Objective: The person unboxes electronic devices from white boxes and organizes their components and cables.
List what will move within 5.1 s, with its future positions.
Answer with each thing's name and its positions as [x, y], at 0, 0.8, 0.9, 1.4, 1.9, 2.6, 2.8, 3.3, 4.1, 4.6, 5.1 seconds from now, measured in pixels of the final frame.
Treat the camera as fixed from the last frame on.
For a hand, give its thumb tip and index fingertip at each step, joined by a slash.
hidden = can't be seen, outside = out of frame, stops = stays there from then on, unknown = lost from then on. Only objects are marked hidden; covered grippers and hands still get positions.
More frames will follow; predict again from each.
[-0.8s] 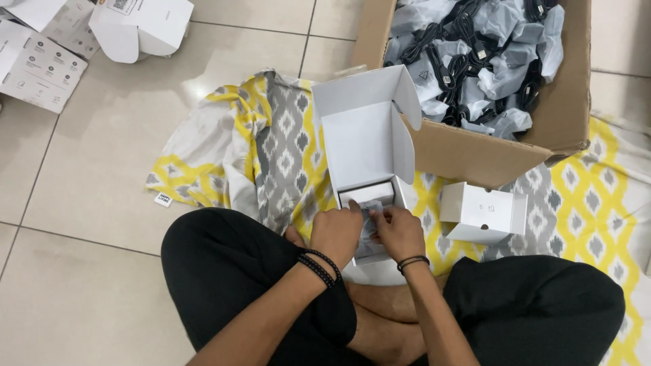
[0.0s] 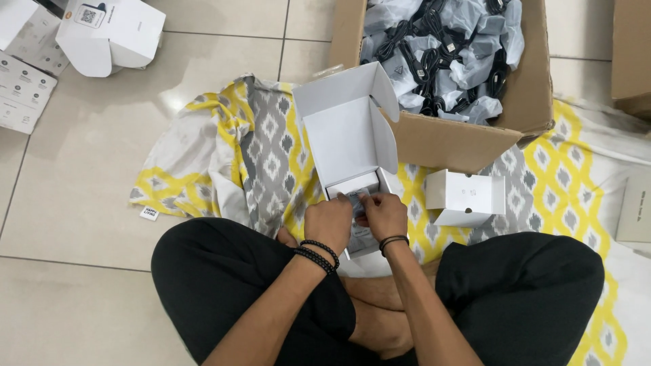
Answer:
white Jio device box with hinged lid: [356, 203] [361, 196] [354, 190] [354, 190] [354, 190] [350, 178] [356, 177] [360, 191] [360, 226] [379, 208] [386, 209]
white folded cardboard insert: [465, 198] [465, 198] [465, 198] [469, 200] [365, 217] [356, 201] [360, 196] [361, 206] hidden hidden hidden
left hand: [339, 217]/[338, 200] [347, 222]/[347, 199] [380, 226]/[377, 209] [457, 232]/[437, 193] [364, 269]/[335, 230] [357, 230]/[356, 208] [358, 221]/[358, 207] [299, 179]/[311, 163] [345, 223]/[327, 200] [332, 226]/[336, 203] [344, 229]/[338, 202]
right hand: [361, 195]/[362, 206] [381, 221]/[387, 201] [421, 217]/[425, 202] [490, 210]/[501, 193] [394, 220]/[404, 191] [388, 226]/[392, 183] [391, 229]/[397, 185] [435, 158]/[394, 150] [379, 216]/[387, 195] [436, 209]/[412, 189] [444, 205]/[418, 193]

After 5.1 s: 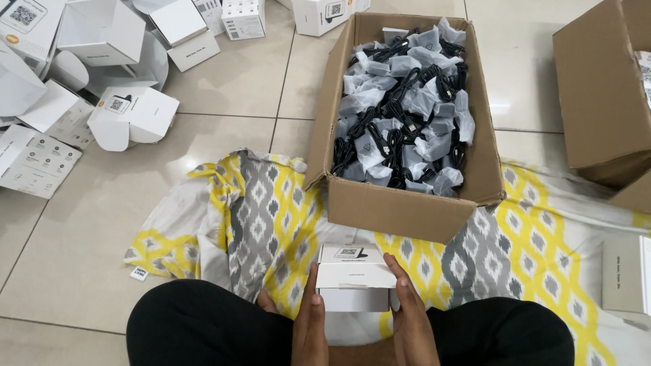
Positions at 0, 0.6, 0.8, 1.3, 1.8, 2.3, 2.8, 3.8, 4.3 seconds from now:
white Jio device box with hinged lid: [355, 278] [357, 278] [357, 279] [358, 279] [355, 270] [540, 293] outside hidden hidden
left hand: [314, 299]/[312, 271] [317, 288]/[319, 266] [318, 286]/[319, 265] [319, 281]/[321, 259] [329, 280]/[315, 255] [515, 353]/[488, 287] outside outside outside
right hand: [405, 274]/[387, 260] [406, 274]/[386, 259] [408, 273]/[386, 259] [409, 273]/[387, 259] [389, 283]/[395, 250] [575, 332]/[582, 311] outside outside outside

